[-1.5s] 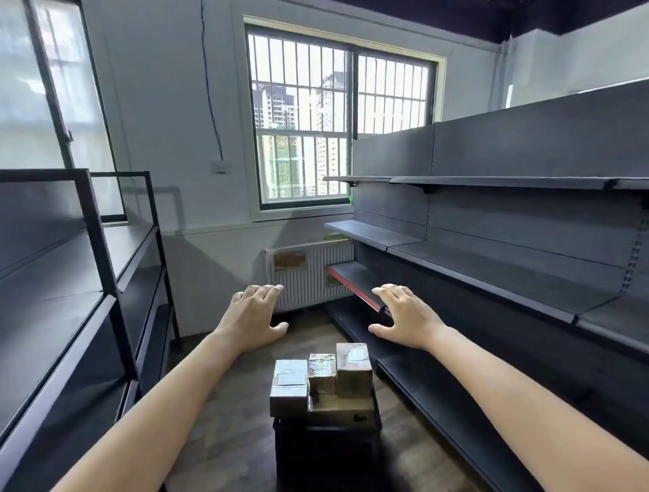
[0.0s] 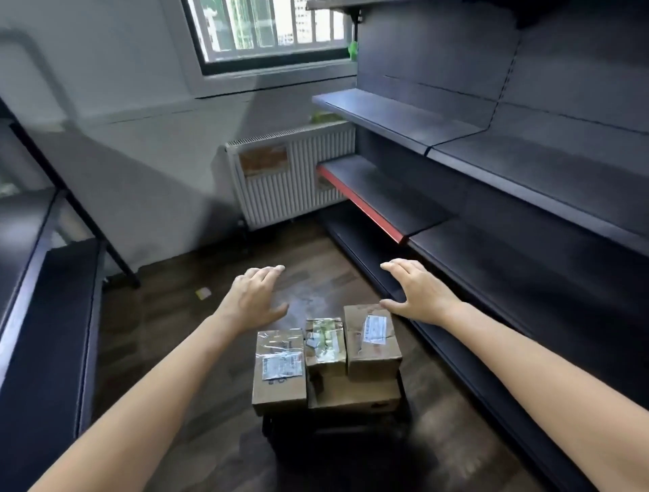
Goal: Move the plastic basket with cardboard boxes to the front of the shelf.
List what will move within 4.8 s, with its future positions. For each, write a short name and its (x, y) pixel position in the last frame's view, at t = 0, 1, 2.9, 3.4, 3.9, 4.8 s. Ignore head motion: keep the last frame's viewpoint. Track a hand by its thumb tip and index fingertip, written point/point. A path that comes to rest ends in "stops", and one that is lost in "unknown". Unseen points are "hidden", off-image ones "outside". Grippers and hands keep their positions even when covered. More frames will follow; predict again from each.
black plastic basket with cardboard boxes: (333, 411) (333, 411) (339, 409) (329, 414) (334, 377) (345, 286)
cardboard box with red print and white label: (372, 341) (372, 341) (383, 357) (396, 349) (395, 300) (417, 130)
small crumpled box with yellowish tape: (326, 345) (326, 345) (328, 361) (323, 346) (323, 307) (317, 155)
left hand: (287, 300)/(281, 260) (273, 432)/(262, 416) (278, 430)/(270, 415) (216, 456)/(208, 442) (266, 386)/(265, 374) (234, 286)/(222, 269)
right hand: (379, 300)/(382, 260) (400, 417)/(405, 395) (395, 422)/(401, 407) unknown

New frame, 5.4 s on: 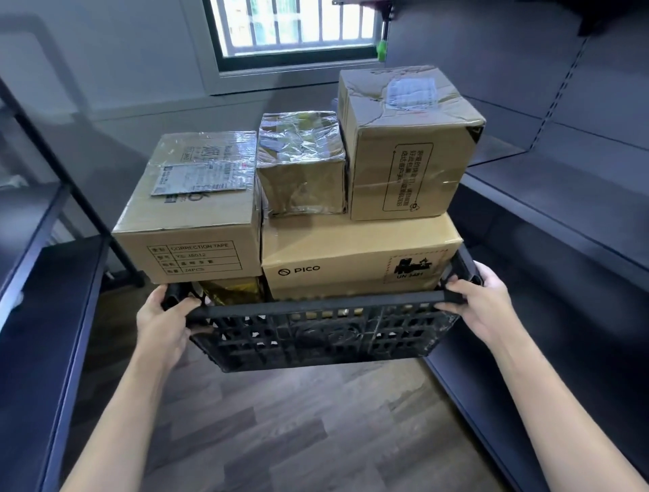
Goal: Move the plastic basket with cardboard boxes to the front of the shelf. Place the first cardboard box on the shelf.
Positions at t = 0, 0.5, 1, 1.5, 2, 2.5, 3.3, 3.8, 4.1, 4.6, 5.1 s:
black plastic basket with cardboard boxes: (322, 302) (259, 208) (267, 163) (271, 142) (268, 137) (294, 162) (328, 253) (336, 264) (336, 265) (344, 251) (344, 251)
cardboard box with red print and white label: (406, 140) (330, 109) (327, 98) (341, 101) (363, 123) (386, 178) (391, 276) (391, 294) (392, 296) (382, 283) (382, 283)
small crumpled box with yellowish tape: (301, 160) (269, 127) (279, 111) (303, 108) (330, 119) (353, 161) (367, 251) (368, 263) (368, 264) (368, 249) (368, 249)
left hand: (200, 298)/(184, 276) (189, 217)/(180, 208) (210, 182)/(202, 176) (237, 157)/(240, 147) (264, 150)/(264, 141) (290, 182)/(295, 173) (316, 256)/(321, 251) (314, 271)/(317, 264) (313, 272)/(316, 266) (307, 265)/(308, 262) (346, 255)/(352, 257)
right hand: (447, 286)/(450, 261) (366, 221)/(370, 203) (349, 190)/(354, 177) (343, 179)/(353, 167) (328, 196)/(336, 185) (333, 243)/(351, 241) (350, 322)/(363, 319) (349, 337)/(362, 334) (348, 340)/(360, 337) (343, 323)/(362, 336) (362, 295)/(381, 305)

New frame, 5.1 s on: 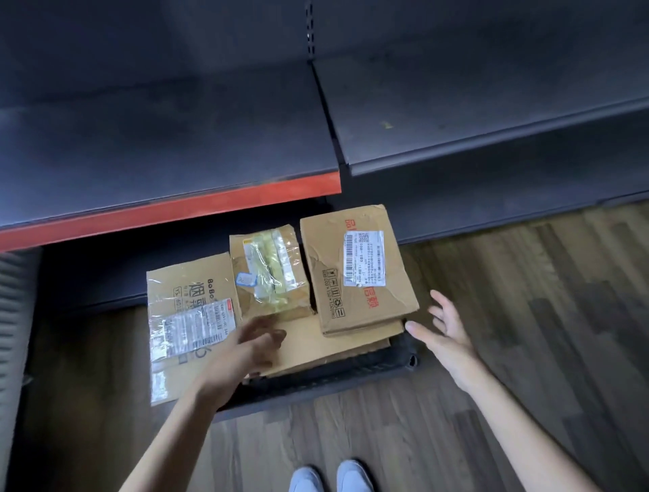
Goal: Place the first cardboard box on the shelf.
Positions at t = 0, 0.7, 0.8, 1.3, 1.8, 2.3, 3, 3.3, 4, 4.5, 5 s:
cardboard box with red print and white label: (358, 268) (357, 266) (359, 265) (351, 175) hidden hidden hidden hidden hidden hidden hidden
left hand: (276, 338)/(281, 321) (348, 314)/(317, 271) (347, 316)/(317, 268) (318, 279)/(268, 167) unknown
right hand: (404, 326)/(426, 291) (373, 308)/(398, 274) (374, 309)/(401, 274) (370, 265)/(432, 202) unknown

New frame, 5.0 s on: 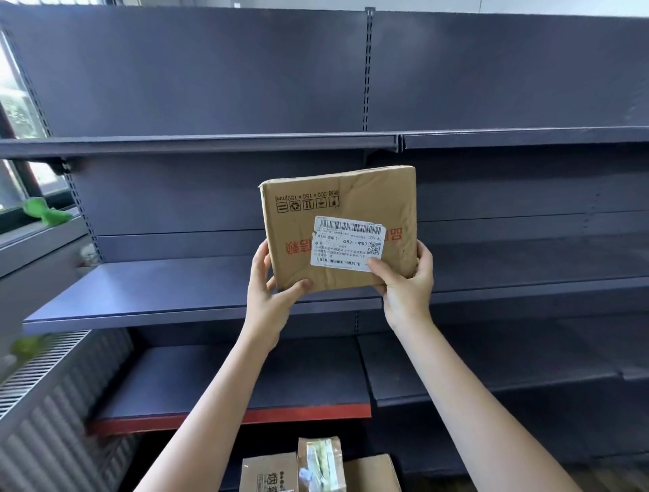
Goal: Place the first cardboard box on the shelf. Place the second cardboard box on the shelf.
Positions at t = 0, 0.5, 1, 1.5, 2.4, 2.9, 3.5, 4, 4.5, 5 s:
cardboard box with red print and white label: (341, 229) (323, 249) (283, 256) (296, 251) (292, 259) (291, 250) stops
left hand: (310, 284)/(280, 236) (282, 295)/(258, 250) (245, 284)/(218, 259) (265, 271)/(248, 251) (268, 274)/(256, 259) (267, 263)/(256, 249) (266, 266)/(250, 250) (261, 291)/(255, 273) (266, 389)/(263, 362) outside/(256, 483)
right hand: (365, 261)/(399, 238) (359, 273)/(386, 228) (312, 276)/(334, 234) (320, 268)/(342, 237) (312, 275)/(327, 251) (308, 265)/(322, 244) (308, 265)/(325, 244) (320, 289)/(331, 268) (353, 393)/(358, 362) outside/(375, 466)

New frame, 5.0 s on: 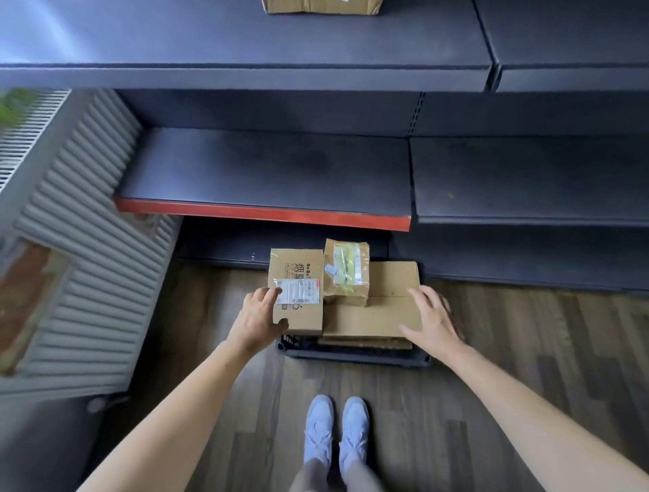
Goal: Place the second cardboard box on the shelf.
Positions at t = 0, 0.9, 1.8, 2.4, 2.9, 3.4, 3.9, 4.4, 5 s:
small crumpled box with yellowish tape: (347, 271) (347, 271) (359, 278) (358, 233) (342, 188) (311, 124) (336, 98) (330, 76) (321, 73)
left hand: (285, 319)/(277, 286) (319, 293)/(314, 275) (327, 286)/(325, 272) (321, 214)/(316, 164) (290, 176)/(279, 115) (252, 135)/(218, 85) (281, 123)/(239, 72) (287, 166)/(222, 33) (281, 165)/(213, 43)
right hand: (400, 325)/(409, 289) (367, 307)/(376, 284) (376, 307)/(372, 296) (424, 270)/(403, 259) (443, 221)/(408, 202) (371, 207)/(394, 123) (388, 181)/(387, 119) (391, 167)/(389, 98) (394, 153)/(395, 79)

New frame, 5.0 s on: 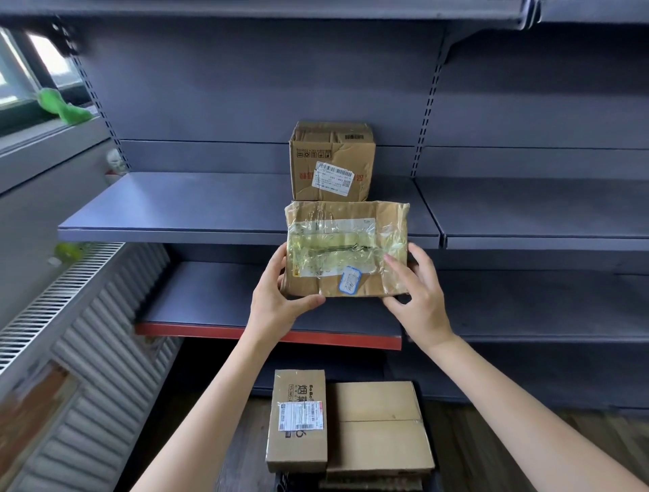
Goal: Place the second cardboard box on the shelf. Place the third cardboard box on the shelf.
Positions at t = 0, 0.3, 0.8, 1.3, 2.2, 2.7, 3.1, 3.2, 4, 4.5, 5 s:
small crumpled box with yellowish tape: (346, 250) (339, 252) (326, 172) (319, 178) (340, 90) (336, 99) (337, 98) (337, 97) (332, 104) hidden hidden
left hand: (324, 301)/(297, 241) (322, 304)/(294, 247) (310, 236)/(276, 173) (302, 233)/(277, 184) (321, 134)/(297, 103) (315, 142)/(293, 110) (312, 143)/(294, 111) (312, 142)/(293, 110) (293, 265)/(283, 232) (282, 399)/(271, 362) (281, 437)/(269, 397)
right hand: (391, 293)/(388, 255) (385, 297)/(380, 261) (363, 235)/(374, 182) (348, 229)/(377, 172) (359, 132)/(376, 90) (357, 139)/(370, 102) (357, 138)/(370, 102) (358, 139)/(370, 102) (362, 263)/(370, 229) (374, 400)/(385, 362) (366, 423)/(373, 390)

